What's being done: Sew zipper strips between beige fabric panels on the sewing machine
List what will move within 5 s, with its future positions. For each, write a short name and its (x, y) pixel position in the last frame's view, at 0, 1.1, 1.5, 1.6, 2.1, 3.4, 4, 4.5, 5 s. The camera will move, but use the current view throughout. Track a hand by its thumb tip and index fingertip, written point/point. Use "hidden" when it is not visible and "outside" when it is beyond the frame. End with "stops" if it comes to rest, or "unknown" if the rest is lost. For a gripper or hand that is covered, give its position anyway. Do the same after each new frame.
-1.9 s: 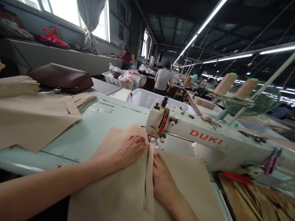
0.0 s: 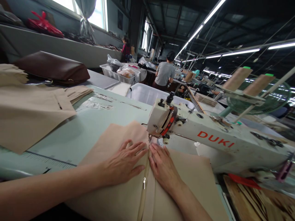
beige fabric panel with slot: (118, 175) (120, 173) (118, 174) (118, 175) (116, 171) (117, 181) (113, 184) (114, 178) (116, 160)
beige fabric panel with zipper: (184, 187) (185, 183) (189, 189) (189, 189) (188, 190) (188, 188) (187, 185) (189, 184) (188, 173)
left hand: (142, 166)/(150, 152) (145, 160)/(151, 147) outside/(139, 218) outside (121, 218)/(138, 199) outside/(143, 220) outside/(147, 217) unknown
right hand: (151, 157)/(148, 146) (154, 153)/(151, 142) outside outside outside/(137, 211) outside (172, 215)/(160, 213) (154, 193)/(142, 174) (155, 173)/(143, 158)

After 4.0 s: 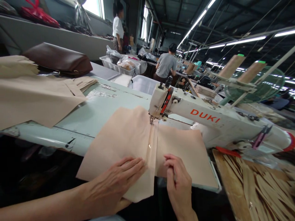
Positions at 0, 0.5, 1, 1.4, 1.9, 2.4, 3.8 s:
beige fabric panel with slot: (124, 149) (124, 147) (124, 134) (125, 127) (128, 125) (128, 124) (134, 111)
beige fabric panel with zipper: (181, 152) (183, 153) (182, 147) (183, 142) (183, 141) (182, 139) (183, 131)
right hand: (168, 166)/(159, 165) (155, 158)/(145, 144) (155, 146)/(146, 135) (156, 136)/(148, 128) (154, 127)/(152, 128) (156, 126)/(153, 124) (159, 129)/(154, 125)

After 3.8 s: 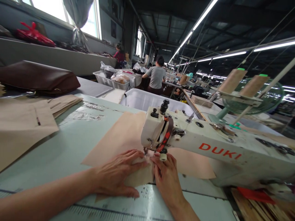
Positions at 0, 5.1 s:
beige fabric panel with slot: (122, 141) (171, 166)
left hand: (138, 200)/(151, 164) (140, 160)/(146, 160)

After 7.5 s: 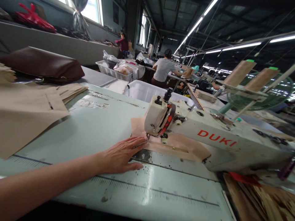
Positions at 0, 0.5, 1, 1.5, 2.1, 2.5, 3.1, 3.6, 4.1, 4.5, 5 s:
beige fabric panel with slot: (168, 144) (167, 145) (169, 142) (170, 143) (171, 144) (171, 143) (171, 142) (168, 194) (167, 214) (169, 201) (166, 207)
beige fabric panel with zipper: hidden hidden hidden hidden hidden hidden hidden (208, 220) outside outside outside
left hand: (142, 168)/(150, 144) (142, 168)/(150, 145) (142, 166)/(150, 147) (141, 165)/(151, 146) (141, 165)/(150, 145) (143, 165)/(151, 144) (144, 164)/(152, 145) outside outside outside outside

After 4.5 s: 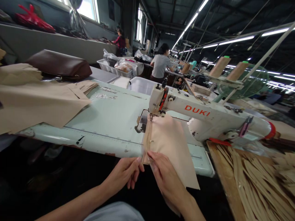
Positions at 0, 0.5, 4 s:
beige fabric panel with slot: (166, 146) (164, 147) (162, 127)
beige fabric panel with zipper: (185, 160) (185, 162) (176, 126)
left hand: (143, 158)/(142, 172) (145, 154)/(151, 160) (149, 140)/(152, 133)
right hand: (153, 167)/(147, 154) (154, 158)/(146, 156) unknown

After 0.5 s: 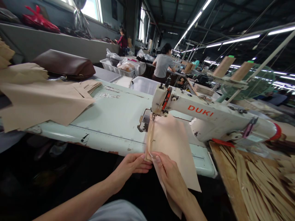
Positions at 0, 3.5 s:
beige fabric panel with slot: (167, 146) (164, 127)
beige fabric panel with zipper: (188, 161) (179, 126)
left hand: (148, 153)/(154, 159) (151, 139)/(154, 132)

